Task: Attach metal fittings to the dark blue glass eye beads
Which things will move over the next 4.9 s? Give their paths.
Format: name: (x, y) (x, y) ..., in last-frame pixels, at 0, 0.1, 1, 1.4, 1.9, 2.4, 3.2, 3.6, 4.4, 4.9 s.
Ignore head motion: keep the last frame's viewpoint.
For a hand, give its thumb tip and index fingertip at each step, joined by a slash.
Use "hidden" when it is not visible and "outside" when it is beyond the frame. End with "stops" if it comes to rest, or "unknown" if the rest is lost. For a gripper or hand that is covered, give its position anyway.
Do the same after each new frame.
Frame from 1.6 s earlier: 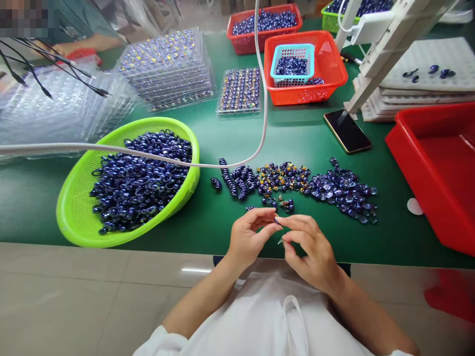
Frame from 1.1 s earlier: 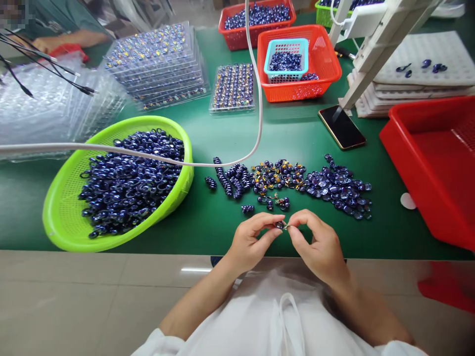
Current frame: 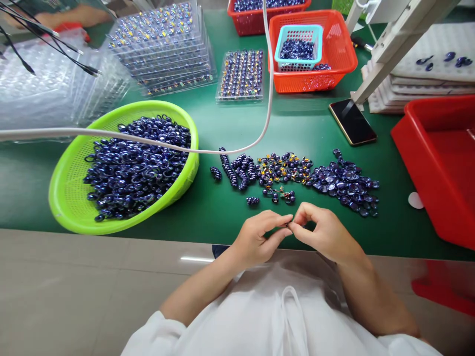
dark blue bead assembly with metal fitting: (287, 225) (287, 224) (283, 224) (287, 220) (288, 221) (287, 224) (289, 227) (288, 226) (290, 226) (299, 230)
left hand: (289, 231)/(298, 219) (288, 228)/(294, 218) (286, 220)/(286, 217) (288, 220)/(292, 213) (289, 225)/(294, 216) (288, 222)/(290, 220) (289, 225)/(295, 218) (285, 226)/(297, 215) (286, 225)/(290, 221) (294, 228)/(299, 226)
right hand: (291, 223)/(300, 229) (290, 223)/(298, 228) (293, 230)/(289, 225) (296, 224)/(291, 223) (292, 218)/(297, 222) (301, 234)/(283, 233) (299, 227)/(293, 222) (298, 225)/(290, 220) (297, 222)/(292, 223) (304, 224)/(299, 227)

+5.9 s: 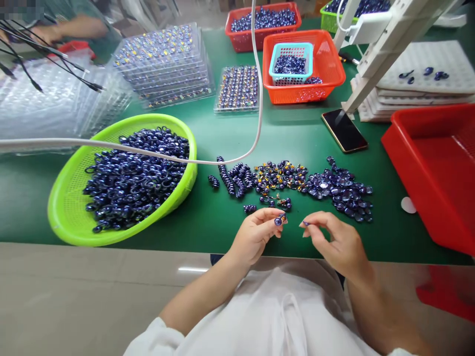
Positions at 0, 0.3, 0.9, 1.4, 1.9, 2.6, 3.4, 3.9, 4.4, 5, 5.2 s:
dark blue bead assembly with metal fitting: (280, 221) (283, 224) (284, 227) (287, 230) (285, 233) (287, 233) (291, 244) (275, 237) (289, 208) hidden hidden
dark blue bead cap: (305, 224) (288, 225) (286, 224) (288, 226) (286, 229) (289, 228) hidden hidden hidden hidden hidden
left hand: (285, 220)/(282, 215) (285, 223)/(283, 216) (280, 227)/(286, 220) (283, 231)/(286, 225) (281, 232)/(285, 229) (287, 228)/(285, 231) (299, 257)/(303, 238) (282, 253)/(281, 228) unknown
right hand: (312, 225)/(306, 223) (292, 229)/(287, 223) (288, 226)/(285, 222) (288, 229)/(282, 223) (285, 231)/(280, 228) (293, 231)/(288, 223) (290, 252)/(287, 252) (275, 243)/(268, 241) (290, 210)/(284, 202) (291, 216)/(287, 213) (289, 215)/(287, 216)

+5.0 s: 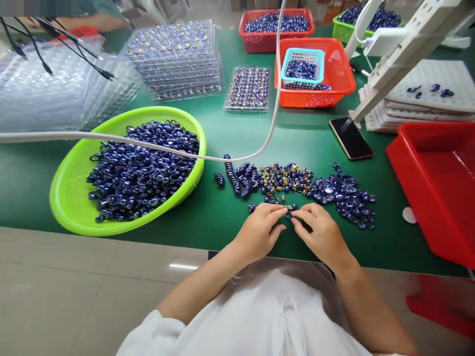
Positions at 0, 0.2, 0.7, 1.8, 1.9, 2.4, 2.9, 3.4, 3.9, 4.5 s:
dark blue bead assembly with gold fitting and wires: (291, 211) (289, 215) (302, 221) (304, 220) (304, 219) (300, 219) (295, 222) (299, 222) (301, 222) (319, 223)
left hand: (283, 225)/(290, 212) (284, 222)/(294, 212) (297, 229)/(299, 213) (295, 226)/(307, 227) (296, 227)/(308, 228) (299, 233)/(304, 216) (296, 226)/(301, 215) (303, 229)/(305, 220) (302, 224)/(302, 218) (310, 233)/(311, 216)
right hand: (296, 218)/(292, 215) (294, 218)/(291, 218) (308, 216)/(304, 218) (308, 219)/(304, 219) (307, 218)/(303, 219) (309, 216)/(305, 217) (305, 224)/(300, 223) (313, 219)/(310, 222) (311, 227)/(308, 228) (327, 220)/(324, 220)

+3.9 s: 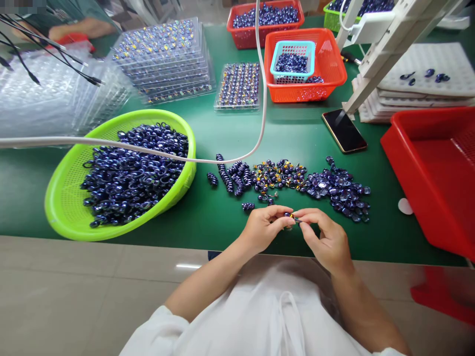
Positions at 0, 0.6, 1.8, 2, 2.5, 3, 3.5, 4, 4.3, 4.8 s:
dark blue bead assembly with gold fitting and wires: (292, 219) (309, 218) (288, 235) (287, 239) (288, 238) (287, 236) (286, 237) (286, 236) (276, 232) (287, 225)
short stack of dark blue bead rings: (248, 206) (248, 206) (248, 206) (248, 206) (247, 207) (246, 208) (244, 207) (244, 198) stops
left hand: (294, 220)/(295, 214) (302, 229)/(303, 212) (291, 242)/(288, 238) (289, 245)/(287, 242) (258, 220)/(257, 210) (243, 210)/(247, 204) (240, 206)/(245, 204) (239, 210)/(245, 197) (272, 226)/(266, 196) (284, 223)/(284, 214)
right hand: (304, 223)/(300, 224) (319, 215)/(317, 215) (296, 237)/(289, 232) (294, 242)/(286, 238) (295, 240)/(292, 241) (294, 238)/(291, 240) (293, 238)/(291, 242) (291, 237)/(290, 241) (283, 237)/(281, 239) (292, 239)/(291, 241)

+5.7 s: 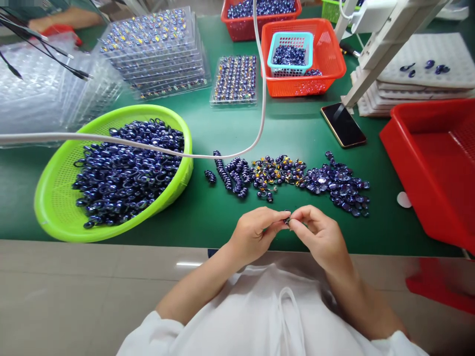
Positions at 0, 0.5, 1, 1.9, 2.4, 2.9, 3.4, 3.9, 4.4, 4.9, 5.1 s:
left hand: (284, 225)/(296, 217) (286, 225)/(288, 215) (287, 224)/(288, 218) (283, 220)/(282, 217) (287, 221)/(285, 217) (287, 219)/(291, 215) (289, 226)/(296, 222) (290, 220)/(290, 218) (293, 217)/(291, 211) (294, 219)/(292, 217) (293, 219)/(291, 217)
right hand: (292, 220)/(292, 222) (289, 219)/(292, 222) (285, 217)/(292, 222) (286, 230)/(285, 226) (292, 231)/(291, 225) (295, 223)/(294, 224) (294, 222)/(293, 225) (291, 235)/(290, 224) (296, 232)/(291, 231) stops

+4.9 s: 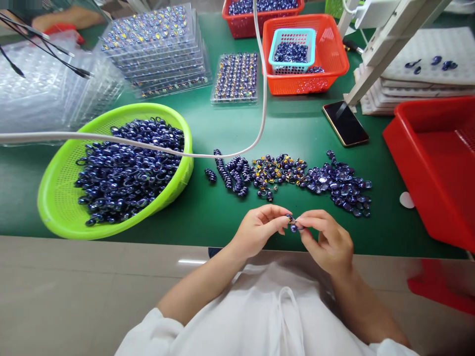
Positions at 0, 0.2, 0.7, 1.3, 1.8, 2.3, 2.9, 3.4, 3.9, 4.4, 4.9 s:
dark blue bead assembly with gold fitting and wires: (294, 225) (292, 228) (289, 224) (289, 224) (291, 228) (295, 230) (287, 219) (287, 220) (287, 219) (287, 218) (283, 215)
dark blue bead cap: hidden hidden hidden hidden hidden hidden hidden (321, 212) (309, 205) stops
left hand: (294, 219)/(292, 217) (293, 218)/(292, 217) (292, 223)/(290, 218) (289, 225)/(290, 220) (288, 228)/(291, 223) (290, 228)/(292, 226) (285, 218)/(283, 216) (286, 217)/(284, 215) (286, 216)/(285, 214) (289, 216)/(287, 212) (284, 214)/(282, 209)
right hand: (301, 229)/(298, 224) (299, 231)/(296, 227) (296, 226)/(294, 223) (296, 226)/(293, 222) (296, 224)/(293, 226) (305, 223)/(300, 224) (327, 212)/(322, 208) (326, 214)/(320, 205) (322, 218)/(317, 213) (298, 226)/(295, 221) (293, 225)/(290, 219)

